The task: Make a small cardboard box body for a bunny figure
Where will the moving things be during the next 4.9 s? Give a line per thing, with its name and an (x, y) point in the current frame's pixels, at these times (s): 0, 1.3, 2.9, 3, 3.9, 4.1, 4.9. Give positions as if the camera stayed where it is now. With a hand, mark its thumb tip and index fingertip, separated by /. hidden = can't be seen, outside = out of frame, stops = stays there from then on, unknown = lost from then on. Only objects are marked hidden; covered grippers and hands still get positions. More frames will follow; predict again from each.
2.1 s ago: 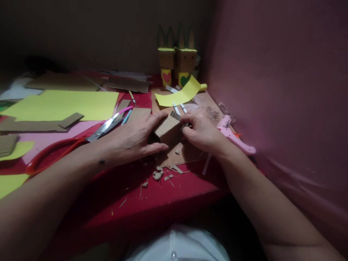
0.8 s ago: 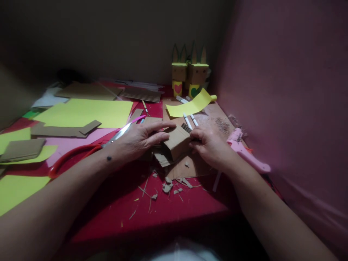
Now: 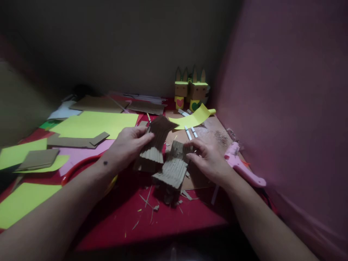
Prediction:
creased corrugated cardboard strip: (157, 137) (155, 150) (108, 144) (112, 139) (173, 147) (175, 149) (176, 153)
creased corrugated cardboard strip: (175, 165) (157, 188) (158, 183) (164, 171) (172, 176) (172, 176) (171, 179)
left hand: (159, 136)/(158, 141) (139, 146)/(154, 136) (115, 147)/(116, 150) (117, 142)/(120, 144) (161, 149)/(169, 136) (158, 153)/(168, 137) (163, 155)/(175, 142)
right hand: (189, 154)/(182, 151) (162, 154)/(158, 146) (179, 153)/(176, 159) (180, 144)/(178, 150) (186, 151)/(174, 140) (196, 140)/(185, 133) (184, 157)/(180, 149)

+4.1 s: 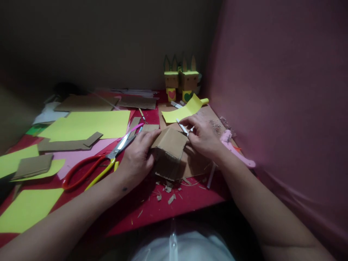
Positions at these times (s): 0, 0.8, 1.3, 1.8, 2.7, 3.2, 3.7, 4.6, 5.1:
creased corrugated cardboard strip: (170, 143) (172, 146) (174, 150) (173, 149) (170, 149) (170, 150) (171, 154) (180, 156) (181, 161)
creased corrugated cardboard strip: (169, 168) (169, 170) (171, 174) (170, 172) (170, 173) (172, 174) (174, 169) (180, 169) hidden
left hand: (154, 148)/(162, 132) (159, 150)/(170, 136) (164, 151)/(172, 135) (160, 151)/(172, 135) (163, 178)/(168, 135) (167, 178)/(170, 137) (169, 166)/(173, 142) (169, 164)/(180, 145) (174, 169)/(190, 145)
right hand: (190, 132)/(178, 126) (179, 149)/(175, 142) (175, 165)/(169, 137) (178, 159)/(168, 138) (179, 159)/(167, 137) (180, 161)/(166, 139) (177, 166)/(166, 140) (185, 180)/(173, 140) (171, 188)/(172, 140)

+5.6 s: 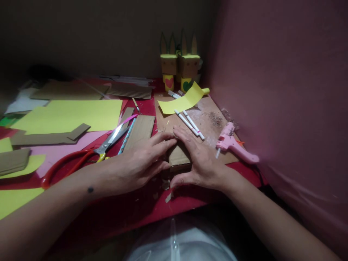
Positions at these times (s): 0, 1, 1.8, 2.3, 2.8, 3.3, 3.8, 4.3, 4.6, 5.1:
left hand: (170, 161)/(186, 145) (170, 141)/(170, 141) (164, 145)/(174, 144) (173, 157)/(172, 158) (171, 157)/(163, 159) (170, 155)/(159, 156) (171, 156)/(162, 159) (170, 156)/(170, 153) (168, 158)/(171, 147) (170, 148)/(178, 151)
right hand: (168, 190)/(171, 130) (166, 177)/(169, 146) (169, 179)/(170, 144) (169, 183)/(170, 146) (171, 191)/(170, 145) (171, 187)/(169, 144) (171, 186)/(169, 149) (173, 177)/(169, 147) (172, 176)/(167, 147) (170, 177)/(172, 136)

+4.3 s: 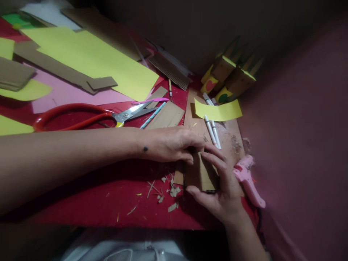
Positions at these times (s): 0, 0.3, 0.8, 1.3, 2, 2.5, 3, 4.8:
creased corrugated cardboard strip: (202, 173) (202, 173) (205, 172) (208, 170) (211, 168) (211, 173) (210, 173) (221, 216)
left hand: (190, 161)/(195, 160) (186, 162)/(194, 152) (204, 157)/(206, 162) (201, 155)/(204, 152) (209, 176)/(212, 149) (206, 183)/(210, 146) (204, 196)/(220, 148) (183, 218)/(226, 162)
right hand: (187, 185)/(202, 154) (186, 184)/(200, 154) (184, 184)/(214, 146) (181, 184)/(235, 142) (183, 183)/(242, 142) (189, 187)/(252, 147) (195, 180)/(235, 143) (263, 193)/(236, 180)

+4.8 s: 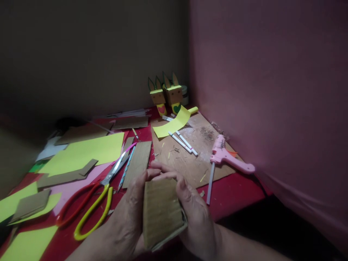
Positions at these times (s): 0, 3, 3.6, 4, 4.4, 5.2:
creased corrugated cardboard strip: (162, 212) (166, 214) (166, 214) (159, 206) (146, 190) (125, 173)
creased corrugated cardboard strip: (175, 233) (174, 241) (168, 246) (165, 230) (175, 174) (149, 194)
left hand: (164, 229)/(152, 173) (163, 224)/(161, 205) (159, 228)/(164, 202) (158, 221)/(154, 190) (146, 204)/(132, 177) (124, 183)/(100, 155)
right hand: (179, 177)/(152, 183) (183, 172)/(157, 169) (184, 173)/(155, 166) (171, 177)/(155, 165) (177, 154)/(168, 150) (161, 142)/(157, 140)

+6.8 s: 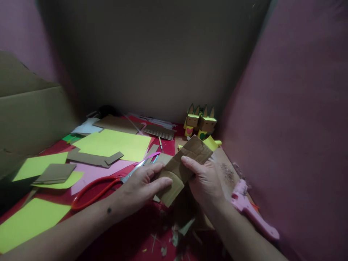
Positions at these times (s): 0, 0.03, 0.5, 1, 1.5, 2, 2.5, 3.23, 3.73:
creased corrugated cardboard strip: (182, 169) (182, 169) (183, 167) (184, 167) (188, 165) (188, 162) (188, 167) (188, 164) (184, 161)
left hand: (175, 180)/(171, 183) (175, 179)/(171, 182) (172, 175)/(172, 178) (174, 182)/(171, 183) (173, 181)/(174, 179) (155, 175)/(167, 170) (167, 166)/(166, 166) (168, 176)/(165, 182) (152, 174)/(158, 177)
right hand: (183, 157)/(185, 149) (183, 156)/(185, 149) (182, 156)/(183, 150) (185, 156)/(188, 153) (191, 152)/(193, 149) (192, 156)/(193, 143) (194, 153)/(191, 146) (202, 149)/(195, 149) (193, 153)/(188, 150)

